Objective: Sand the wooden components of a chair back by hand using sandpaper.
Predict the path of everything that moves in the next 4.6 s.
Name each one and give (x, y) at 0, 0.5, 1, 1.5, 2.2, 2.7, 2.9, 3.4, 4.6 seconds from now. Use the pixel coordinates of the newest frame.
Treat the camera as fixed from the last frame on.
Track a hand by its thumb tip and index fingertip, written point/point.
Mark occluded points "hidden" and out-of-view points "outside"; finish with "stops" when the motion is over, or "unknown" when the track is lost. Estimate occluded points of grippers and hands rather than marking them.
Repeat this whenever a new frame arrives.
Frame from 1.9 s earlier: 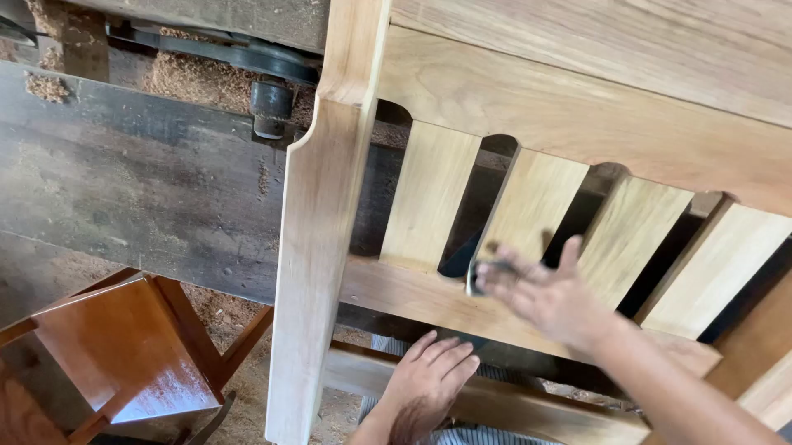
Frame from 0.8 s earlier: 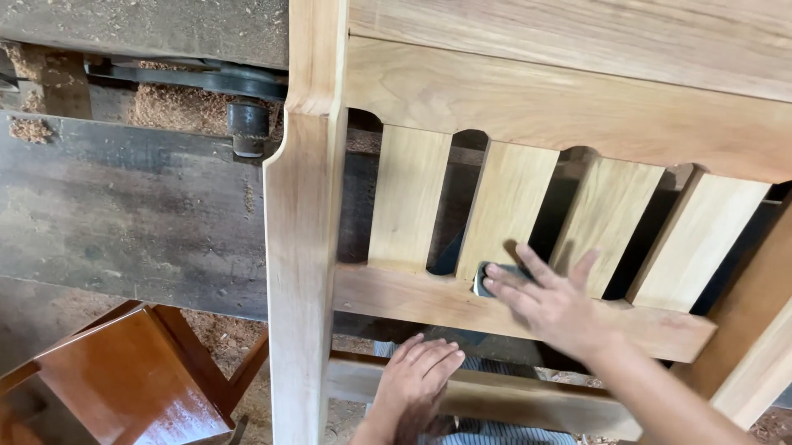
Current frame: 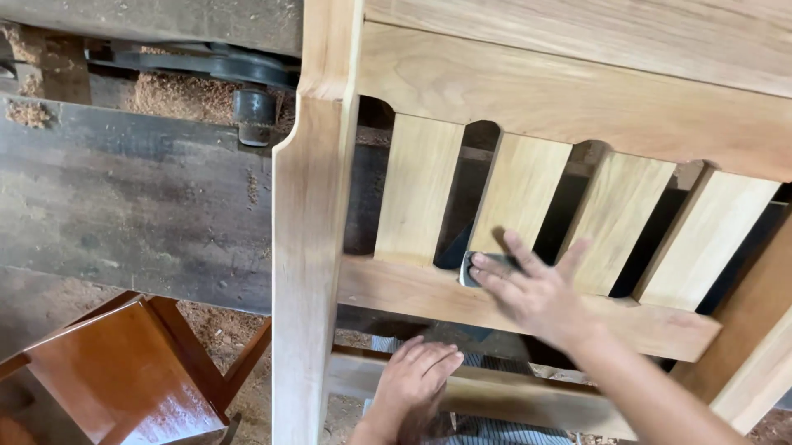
small folded dark sandpaper: (478, 268) (483, 213) (511, 174) (568, 154) (636, 273) (612, 225) (630, 181) (640, 181) (604, 241)
left hand: (444, 372)/(456, 356) (443, 377)/(459, 358) (445, 377)/(461, 354) (453, 360)/(470, 340) (528, 242)/(455, 198) (517, 174)/(479, 173) (516, 178)/(473, 169) (539, 229)/(540, 196) (623, 313)/(582, 244)
right hand: (480, 278)/(471, 263) (498, 212)/(493, 200) (543, 236)/(488, 196) (597, 191)/(569, 158) (635, 320)/(632, 284) (555, 279)/(619, 229) (575, 233)/(627, 186) (613, 229)/(658, 185) (614, 266)/(618, 227)

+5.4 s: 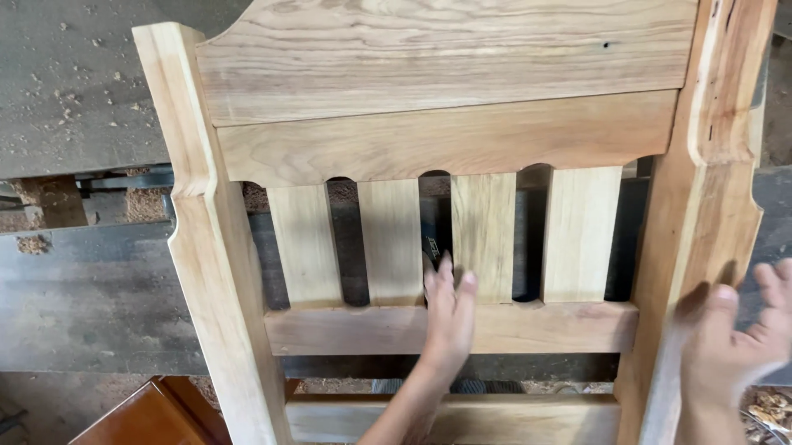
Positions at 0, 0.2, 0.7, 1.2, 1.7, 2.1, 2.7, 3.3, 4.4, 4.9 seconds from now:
small folded dark sandpaper: (432, 251) (430, 241) (459, 241) (463, 187) (467, 241) (465, 212) (463, 179) (447, 199) (559, 255) (581, 201)
left hand: (470, 276)/(447, 252) (477, 270)/(441, 247) (486, 282)/(456, 238) (501, 246)/(461, 200) (497, 281)/(460, 239) (502, 249)/(461, 207) (502, 226)/(458, 181) (448, 240)/(442, 195) (572, 316)/(566, 255) (577, 284)/(608, 214)
right hand: (730, 289)/(761, 268) (711, 290)/(734, 267) (707, 289)/(730, 270) (704, 290)/(729, 270) (699, 288)/(722, 272) (701, 292)/(727, 272) (692, 289)/(716, 271) (694, 288)/(715, 271) (671, 281)/(692, 266) (672, 288)/(693, 270)

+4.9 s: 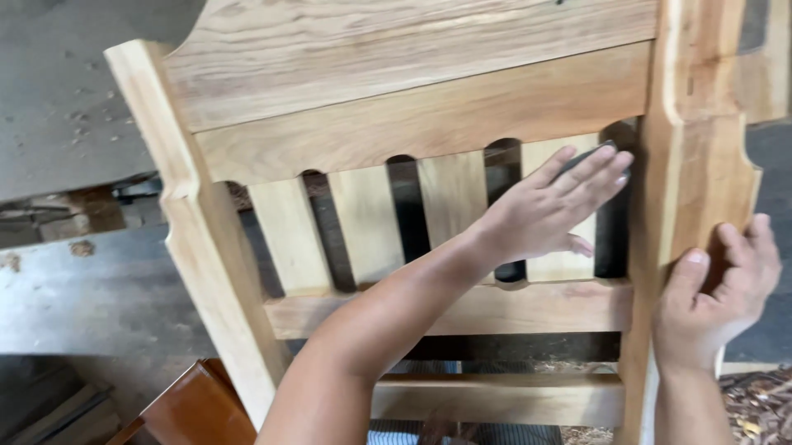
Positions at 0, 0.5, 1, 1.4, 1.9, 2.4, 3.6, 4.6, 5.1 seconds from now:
small folded dark sandpaper: (594, 158) (612, 168) (614, 167) (613, 167) (621, 159) (602, 205) hidden (543, 217) (535, 191)
left hand: (594, 252)/(624, 171) (601, 264)/(639, 188) (608, 250)/(651, 189) (609, 260)/(651, 183) (618, 255)/(657, 176) (590, 295)/(632, 210) (614, 262)/(616, 164) (604, 289)/(555, 229) (598, 258)/(534, 196)
right hand: (698, 252)/(726, 230) (676, 273)/(680, 260) (475, 315)/(467, 299) outside/(287, 428) outside/(333, 357) (782, 239)/outside (775, 201)/outside (762, 205)/outside (746, 186)/(774, 161)

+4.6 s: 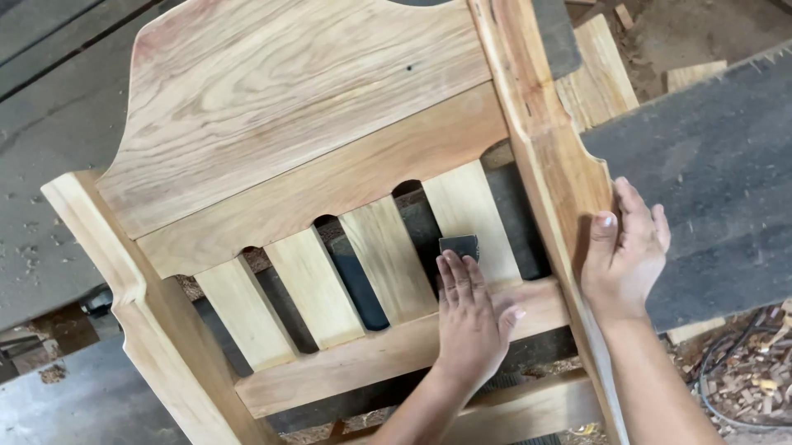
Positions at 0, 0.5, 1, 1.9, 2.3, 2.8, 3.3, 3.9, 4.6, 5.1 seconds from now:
small folded dark sandpaper: (459, 250) (445, 229) (430, 194) (486, 253) (501, 264) (486, 267) (498, 258) (442, 296) (443, 340) (571, 347)
left hand: (522, 303)/(469, 258) (506, 277)/(444, 233) (493, 233)/(429, 193) (475, 298)/(487, 258) (493, 319)/(503, 270) (474, 330)/(488, 277) (479, 291)/(502, 270) (450, 311)/(433, 276) (433, 346)/(426, 334) (260, 243)/(254, 230)
right hand: (601, 213)/(620, 184) (590, 201)/(609, 178) (583, 193)/(607, 174) (580, 204)/(603, 178) (577, 205)/(599, 183) (584, 205)/(605, 183) (593, 212)/(608, 189) (574, 350)/(616, 316) (513, 291)/(507, 255) (553, 342)/(598, 319)

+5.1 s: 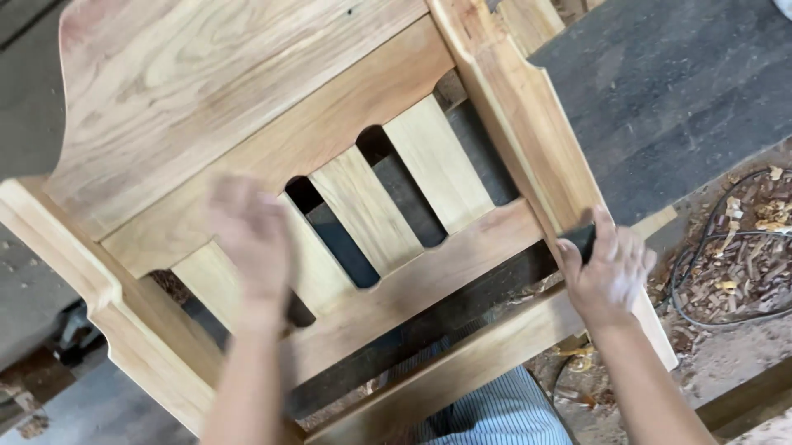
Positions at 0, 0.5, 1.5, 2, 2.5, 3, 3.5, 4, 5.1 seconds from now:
small folded dark sandpaper: (579, 241) (546, 191) (469, 77) hidden hidden hidden (590, 339) (482, 125) hidden
left hand: (266, 196)/(257, 183) (139, 150)/(75, 145) (146, 153)/(80, 146) (144, 151)/(79, 138) (154, 151)/(92, 137) (150, 158)/(86, 149) (150, 149)/(84, 135) (146, 164)/(81, 147) (164, 173)/(99, 168)
right hand: (562, 239)/(597, 209) (509, 181)/(548, 147) (461, 78)/(500, 24) (544, 251)/(586, 218) (530, 218)/(565, 186) (486, 125)/(522, 73) (577, 319)/(616, 295) (479, 138)/(521, 93) (493, 165)/(521, 116)

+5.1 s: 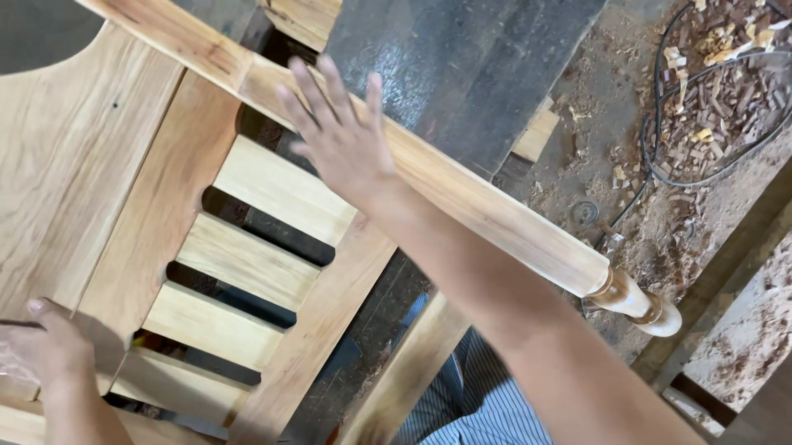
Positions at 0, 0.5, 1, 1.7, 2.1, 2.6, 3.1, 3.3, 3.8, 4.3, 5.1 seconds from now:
small folded dark sandpaper: hidden (589, 315) (669, 321) (510, 280) (361, 214) hidden hidden hidden hidden (296, 153) (265, 113)
left hand: (35, 297)/outside (448, 235)/(432, 185) (564, 320)/(587, 297) (185, 104)/(128, 91) (176, 118)/(126, 96) (181, 118)/(135, 96) (178, 116)/(132, 90) (177, 112)/(130, 86) (165, 110)/(116, 84) (152, 111)/(102, 90) (150, 116)/(97, 92)
right hand: (301, 144)/(294, 84) (578, 324)/(600, 297) (688, 292)/(675, 288) (509, 276)/(501, 258) (365, 200)/(362, 179) (444, 273)/(442, 250) (499, 297)/(488, 273) (483, 291)/(476, 264) (371, 196)/(368, 177) (299, 164)/(308, 144) (251, 104)/(280, 106)

